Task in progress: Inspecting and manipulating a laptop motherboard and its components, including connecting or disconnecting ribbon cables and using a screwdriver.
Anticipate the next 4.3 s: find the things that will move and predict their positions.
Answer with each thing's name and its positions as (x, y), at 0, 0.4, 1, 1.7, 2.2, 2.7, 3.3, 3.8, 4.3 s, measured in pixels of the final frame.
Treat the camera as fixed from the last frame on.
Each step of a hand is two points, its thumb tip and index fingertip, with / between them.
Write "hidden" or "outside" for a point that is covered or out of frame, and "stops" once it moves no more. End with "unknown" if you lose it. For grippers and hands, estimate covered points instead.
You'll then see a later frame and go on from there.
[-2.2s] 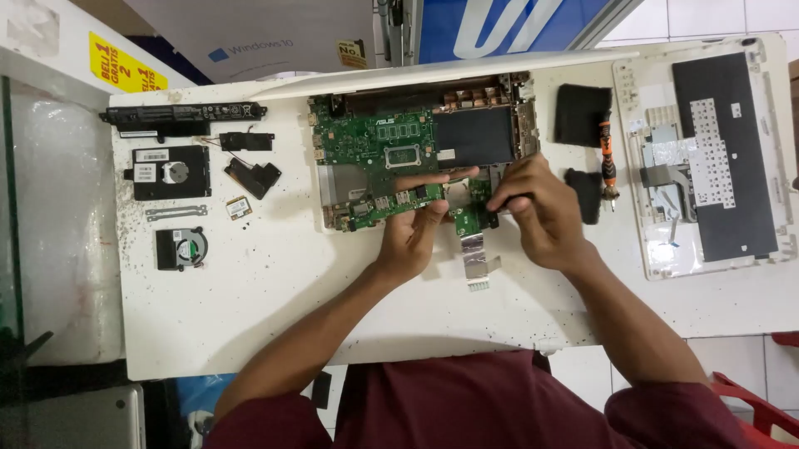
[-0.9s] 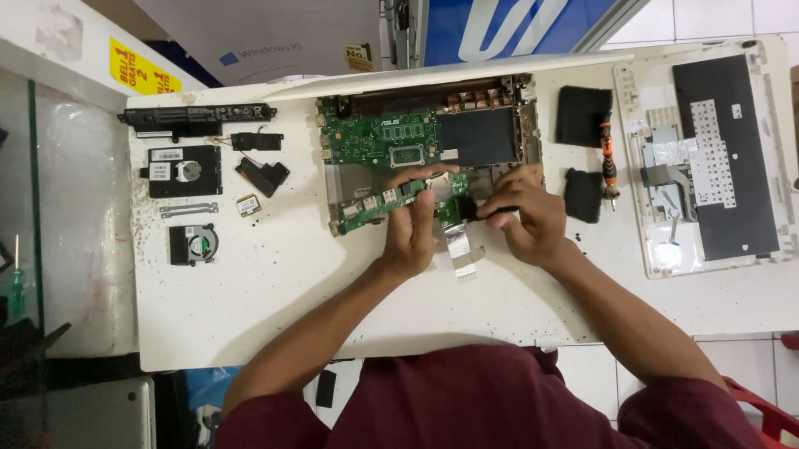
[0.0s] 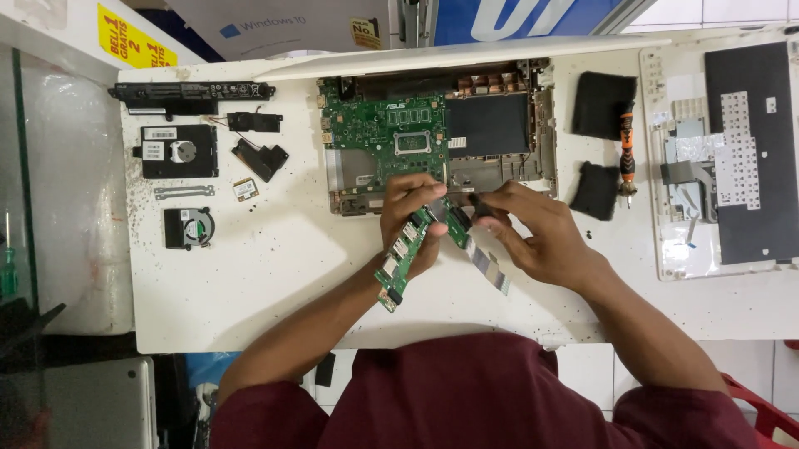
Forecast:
green laptop port board with ribbon cable: (424, 220) (422, 219) (435, 239) (446, 240) (444, 241) (442, 243) (445, 240) (441, 239) (444, 223)
small black brush: (488, 208) (484, 224) (478, 241) (486, 234) (493, 237) (476, 247) (482, 244) (481, 245) (499, 251)
left hand: (441, 230)/(444, 189) (440, 227)/(448, 187) (456, 243)/(456, 201) (467, 239)/(465, 202) (466, 237)/(464, 203) (465, 240)/(463, 203) (468, 241)/(466, 205) (463, 241)/(461, 204) (462, 232)/(472, 196)
right hand: (481, 215)/(474, 200) (480, 227)/(475, 218) (474, 243)/(465, 237) (477, 233)/(469, 230) (484, 235)/(477, 234) (480, 244)/(470, 240) (486, 246)/(478, 243) (481, 242)/(476, 244) (492, 255)/(483, 255)

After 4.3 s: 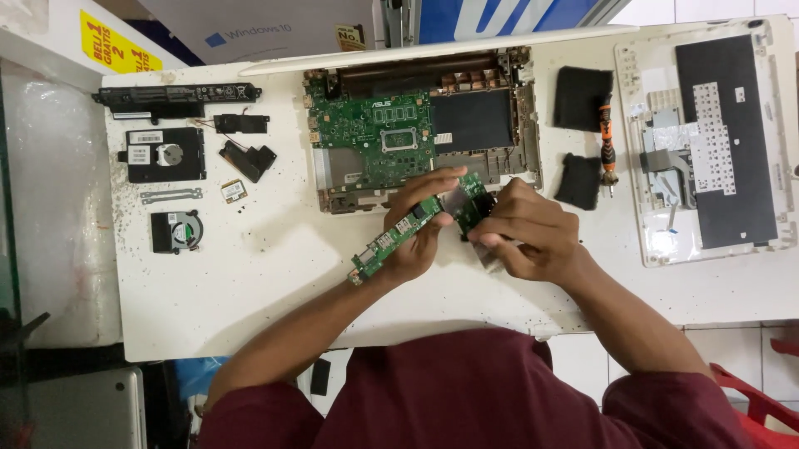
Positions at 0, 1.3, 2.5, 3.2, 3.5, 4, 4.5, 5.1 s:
green laptop port board with ribbon cable: (432, 208) (437, 196) (417, 186) (405, 179) (405, 180) (406, 180) (407, 185) (399, 178)
small black brush: (486, 233) (508, 203) (507, 179) (495, 197) (484, 213) (450, 231) (489, 200) (476, 205)
left hand: (449, 216)/(457, 180) (441, 210)/(460, 196) (423, 195)/(446, 193) (408, 187)/(430, 185) (409, 186)/(432, 182) (415, 194)/(435, 197) (416, 193)/(436, 195) (407, 184)/(425, 175)
right hand: (479, 237)/(470, 238) (503, 205)/(494, 204) (504, 189)/(504, 177) (478, 196)/(477, 187) (471, 210)/(469, 208) (455, 220)/(453, 224) (471, 201)/(474, 199) (461, 199)/(451, 199)

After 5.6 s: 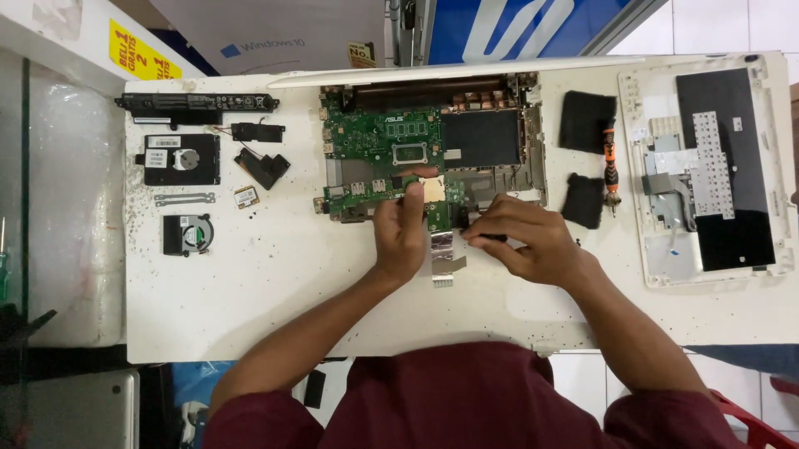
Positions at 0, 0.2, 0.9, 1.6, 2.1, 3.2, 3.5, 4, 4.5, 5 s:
green laptop port board with ribbon cable: (407, 188) (414, 193) (424, 198) (428, 197) (427, 199) (427, 200) (429, 202) stops
small black brush: (484, 234) (489, 229) (495, 225) (520, 199) (522, 188) (510, 211) (504, 217) (494, 223) (484, 227) (476, 242)
left hand: (416, 193)/(439, 190) (421, 200)/(445, 201) (432, 204)/(455, 199) (432, 206)/(460, 200) (433, 207)/(458, 200) (434, 208)/(460, 199) (434, 208)/(461, 199) (440, 213)/(464, 205) (443, 212)/(466, 197) (442, 211)/(469, 215)
right hand: (466, 237)/(463, 236) (471, 229)/(465, 229) (480, 225)/(472, 224) (514, 204)/(502, 202) (516, 196)/(504, 194) (500, 215)/(489, 219) (496, 218)/(484, 226) (492, 230)/(476, 227) (480, 232)/(472, 228) (464, 253)/(467, 241)

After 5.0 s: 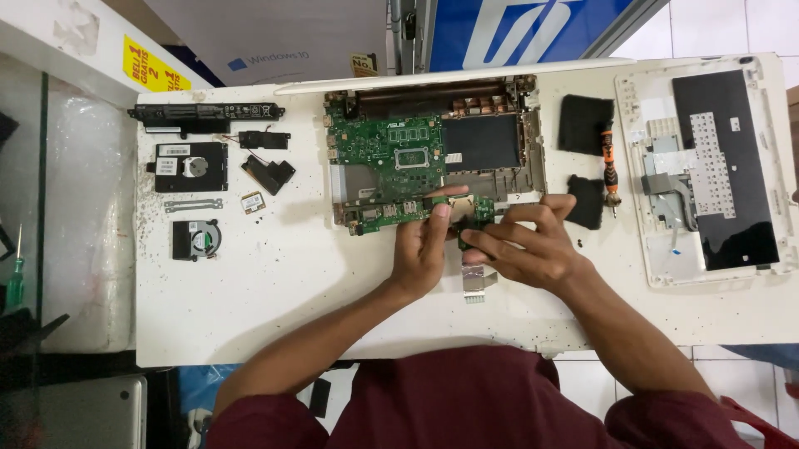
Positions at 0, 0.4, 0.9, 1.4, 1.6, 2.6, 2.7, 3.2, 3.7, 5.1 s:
green laptop port board with ribbon cable: (433, 207) (429, 205) (460, 226) (457, 235) (447, 266) (462, 271) (461, 270) (461, 270) (461, 269) (442, 272)
small black brush: (477, 241) (474, 243) (510, 218) (512, 237) (549, 220) (517, 243) (512, 246) (517, 246) (514, 244) (553, 218)
left hand: (443, 212)/(469, 216) (436, 212)/(461, 205) (463, 236)/(467, 256) (464, 241)/(466, 255) (465, 257)/(480, 237) (481, 240)/(490, 227) (481, 240)/(491, 227) (480, 246)/(490, 228) (478, 258)/(490, 229) (469, 251)/(469, 232)
right hand: (465, 252)/(468, 240) (462, 261)/(460, 244) (524, 220)/(490, 223) (523, 243)/(492, 245) (550, 240)/(526, 226) (518, 259)/(507, 236) (515, 266)/(503, 244) (524, 265)/(507, 243) (515, 264)/(499, 242) (575, 219)/(560, 218)

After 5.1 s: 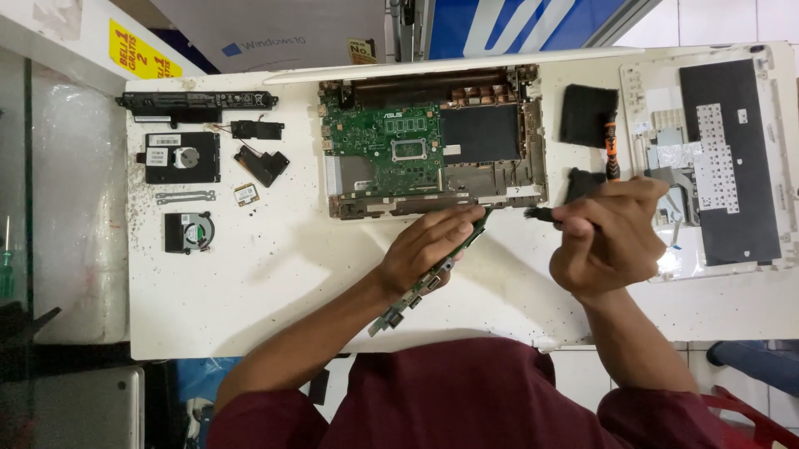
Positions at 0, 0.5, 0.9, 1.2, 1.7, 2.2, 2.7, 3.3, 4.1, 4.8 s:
green laptop port board with ribbon cable: (438, 269) (451, 226) (454, 223) (454, 227) (453, 237) (454, 238) (458, 240) (462, 240) (458, 237) (461, 251)
small black brush: (553, 216) (527, 202) (506, 236) (509, 249) (505, 262) (500, 264) (502, 265) (500, 270) (499, 262) (552, 245)
left hand: (466, 247)/(466, 229) (460, 235)/(471, 245) (458, 231)/(445, 258) (457, 227)/(447, 251) (459, 240)/(443, 259) (466, 244)/(449, 261) (464, 247)/(454, 265) (464, 245)/(456, 266) (463, 241)/(445, 263) (468, 258)/(470, 278)
right hand: (576, 217)/(560, 215) (542, 197)/(532, 195) (489, 240)/(485, 236) (502, 259)/(491, 246) (503, 273)/(484, 260) (495, 276)/(475, 265) (506, 275)/(479, 268) (498, 283)/(475, 273) (491, 269)/(479, 272) (557, 250)/(532, 245)

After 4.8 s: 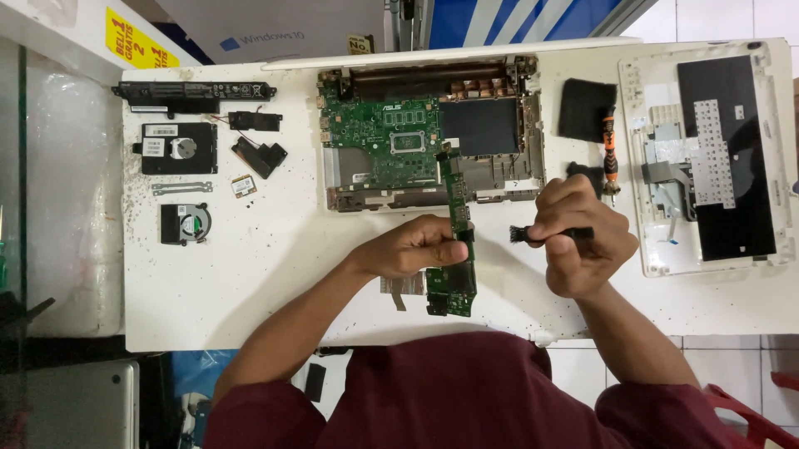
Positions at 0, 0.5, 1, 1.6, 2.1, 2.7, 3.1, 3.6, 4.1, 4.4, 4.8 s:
green laptop port board with ribbon cable: (459, 241) (462, 231) (459, 220) (468, 207) (464, 208) (465, 218) (465, 215) (468, 220) (469, 220) (472, 219) (462, 215)
small black brush: (551, 233) (505, 263) (519, 220) (506, 215) (499, 211) (484, 212) (489, 213) (493, 203) (495, 206) (500, 198) (488, 220)
left hand: (466, 248)/(468, 268) (468, 237)/(445, 254) (464, 229)/(440, 249) (492, 242)/(485, 190) (486, 242)/(474, 177) (486, 256)/(474, 192) (491, 254)/(472, 178) (493, 259)/(471, 178) stops
right hand: (555, 237)/(530, 233) (495, 268)/(487, 275) (504, 220)/(498, 224) (494, 221)/(488, 219) (487, 217)/(483, 209) (473, 216)/(468, 212) (473, 215)/(469, 215) (488, 210)/(473, 209) (486, 211)/(480, 204) (498, 200)/(477, 193) (481, 226)/(470, 228)

